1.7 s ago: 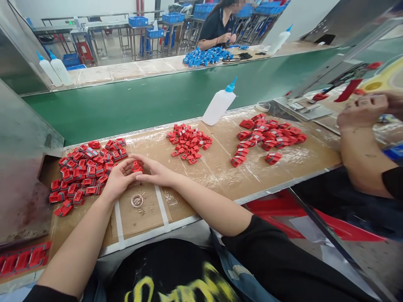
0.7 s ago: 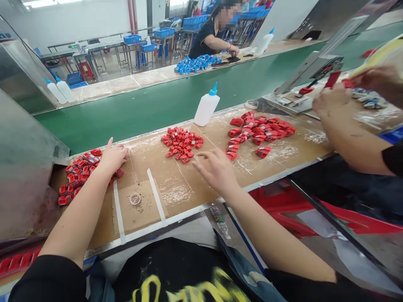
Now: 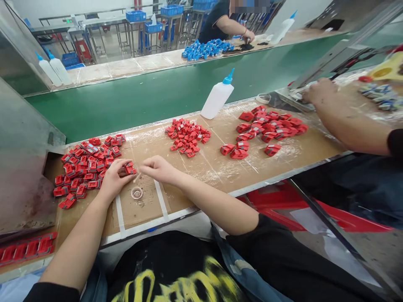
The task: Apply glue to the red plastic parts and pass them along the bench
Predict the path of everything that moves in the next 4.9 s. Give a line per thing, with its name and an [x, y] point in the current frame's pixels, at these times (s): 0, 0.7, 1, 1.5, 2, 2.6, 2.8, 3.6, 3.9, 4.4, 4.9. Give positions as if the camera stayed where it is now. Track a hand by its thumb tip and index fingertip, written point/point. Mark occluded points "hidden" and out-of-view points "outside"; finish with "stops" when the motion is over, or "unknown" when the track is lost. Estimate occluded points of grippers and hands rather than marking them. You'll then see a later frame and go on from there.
red plastic toy car body: [128, 169] [128, 169] [129, 169] [127, 165] [130, 154] [133, 157] [131, 158] [130, 159] [137, 161] [141, 163] [223, 157]
thin glue stick: [137, 176] [136, 163] [137, 166] [136, 189] hidden hidden hidden hidden hidden hidden hidden
small red plastic insert: hidden hidden hidden hidden [162, 146] [139, 154] [137, 156] hidden hidden hidden hidden
left hand: [136, 174]/[133, 162] [136, 175]/[134, 163] [136, 175]/[134, 162] [133, 171]/[127, 157] [138, 159]/[131, 145] [142, 165]/[138, 152] [142, 165]/[140, 153] [142, 165]/[139, 154] [145, 169]/[141, 156] [146, 165]/[143, 156] [123, 155]/[118, 150]
right hand: [140, 170]/[154, 172] [138, 159]/[150, 165] [139, 161]/[151, 166] [139, 181]/[153, 183] [159, 149]/[158, 146] [137, 156]/[135, 153] [135, 159]/[132, 155] [133, 172]/[124, 155] [141, 180]/[129, 151] [137, 176]/[129, 158] [206, 157]/[208, 149]

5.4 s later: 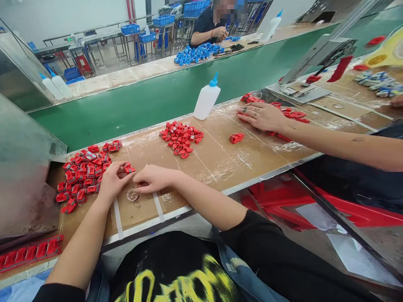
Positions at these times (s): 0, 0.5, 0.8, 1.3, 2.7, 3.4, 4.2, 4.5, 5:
thin glue stick: [135, 187] [135, 179] [133, 167] [132, 169] hidden hidden hidden hidden hidden
small red plastic insert: hidden hidden hidden hidden hidden [148, 139] [130, 168] hidden hidden
right hand: [135, 192]/[145, 188] [135, 174]/[148, 176] [134, 164]/[144, 169] [135, 165]/[146, 169] [160, 135]/[161, 135] [145, 144]/[144, 136] [133, 170]/[127, 168] [132, 173]/[123, 171] [131, 178]/[121, 160]

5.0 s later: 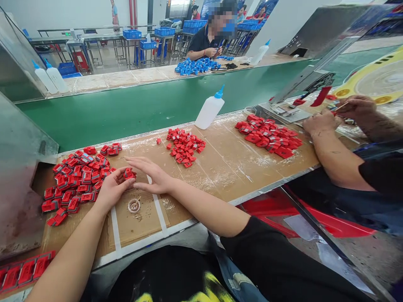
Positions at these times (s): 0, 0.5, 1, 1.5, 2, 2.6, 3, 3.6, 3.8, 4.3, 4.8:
red plastic toy car body: [128, 174] [130, 171] [212, 168] [250, 150] stops
red plastic toy car body: hidden hidden hidden [131, 169] [128, 178] [130, 181] [130, 180] [131, 180] [131, 179] [129, 178] [120, 172]
thin glue stick: hidden hidden hidden [148, 177] [138, 200] [134, 178] [134, 179] [136, 177] [135, 177] [138, 179] hidden
left hand: [135, 179]/[133, 169] [137, 177]/[134, 166] [114, 154]/[112, 150] [137, 173]/[134, 166] [136, 185]/[131, 169] [138, 187]/[134, 175] [138, 187]/[134, 175] [138, 187]/[135, 173] [138, 187]/[135, 174] [137, 186]/[133, 172] [128, 177]/[121, 164]
right hand: [134, 187]/[124, 165] [130, 185]/[123, 165] [213, 173]/[218, 167] [149, 157]/[152, 170] [139, 201]/[153, 198] [138, 174]/[152, 177] [138, 175]/[152, 177] [139, 173]/[152, 177] [138, 173]/[151, 177] [141, 176]/[155, 178] [148, 150]/[158, 155]

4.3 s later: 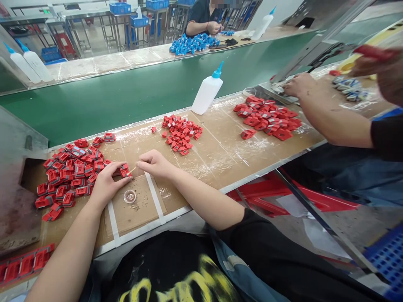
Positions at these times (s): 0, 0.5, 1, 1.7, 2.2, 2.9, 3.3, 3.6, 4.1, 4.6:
red plastic toy car body: [123, 170] [113, 164] [102, 159] [128, 166] [125, 167] [126, 164] [124, 161] [133, 154] [150, 171] [231, 154]
small red plastic insert: [154, 130] [149, 130] [144, 129] [129, 154] [125, 164] hidden hidden hidden hidden hidden
left hand: [132, 177]/[128, 164] [122, 169]/[113, 156] [112, 162]/[102, 148] [134, 170]/[134, 159] [132, 171]/[134, 161] [135, 172]/[131, 156] [132, 165]/[127, 154] [141, 161]/[136, 150] [139, 184]/[132, 164] outside
right hand: [135, 167]/[150, 168] [142, 139]/[153, 145] [146, 132]/[142, 132] [134, 155]/[131, 153] [134, 166]/[126, 165] [133, 165]/[127, 162] [133, 166]/[125, 164] [134, 167]/[124, 143] [150, 183]/[144, 164] [163, 188]/[164, 170]

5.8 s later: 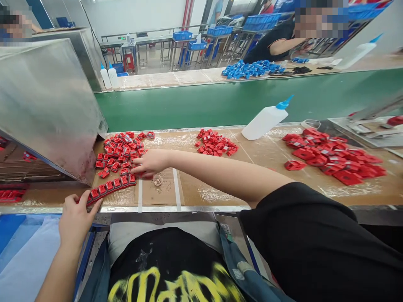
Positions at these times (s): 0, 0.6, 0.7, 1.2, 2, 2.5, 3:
long row of red plastic parts: [111, 186] [112, 184] [109, 185] [123, 179] [119, 176] stops
short row of red plastic parts: [11, 195] [11, 195] [11, 195] [11, 195] [4, 203] [14, 199] [106, 195]
left hand: [97, 200]/[87, 192] [98, 196]/[92, 186] [98, 196]/[94, 185] [120, 190]/[113, 182] [14, 199]/[9, 199] [22, 201]/[11, 192] [121, 197]/[102, 188]
right hand: [142, 175]/[131, 173] [136, 178]/[128, 166] [128, 186]/[120, 172] [139, 179]/[132, 171] [144, 180]/[141, 178] [121, 240]/[126, 233] [158, 194]/[158, 194]

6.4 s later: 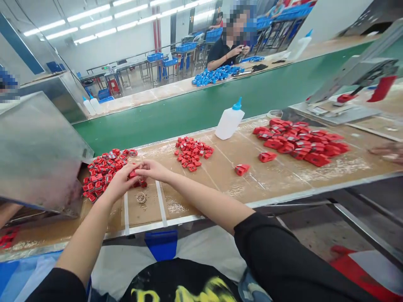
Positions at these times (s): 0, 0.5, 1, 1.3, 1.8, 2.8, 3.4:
red plastic toy car body: [133, 174] [135, 173] [140, 174] [142, 174] [143, 176] [138, 174] [139, 173]
thin glue stick: hidden hidden [144, 192] [144, 193] [146, 172] [141, 194] hidden
right hand: [136, 172]/[140, 171] [146, 182]/[148, 180] [143, 195]/[152, 194] [144, 194]/[154, 195] [147, 169]/[153, 175] [143, 186]/[154, 186] [152, 166]/[144, 162]

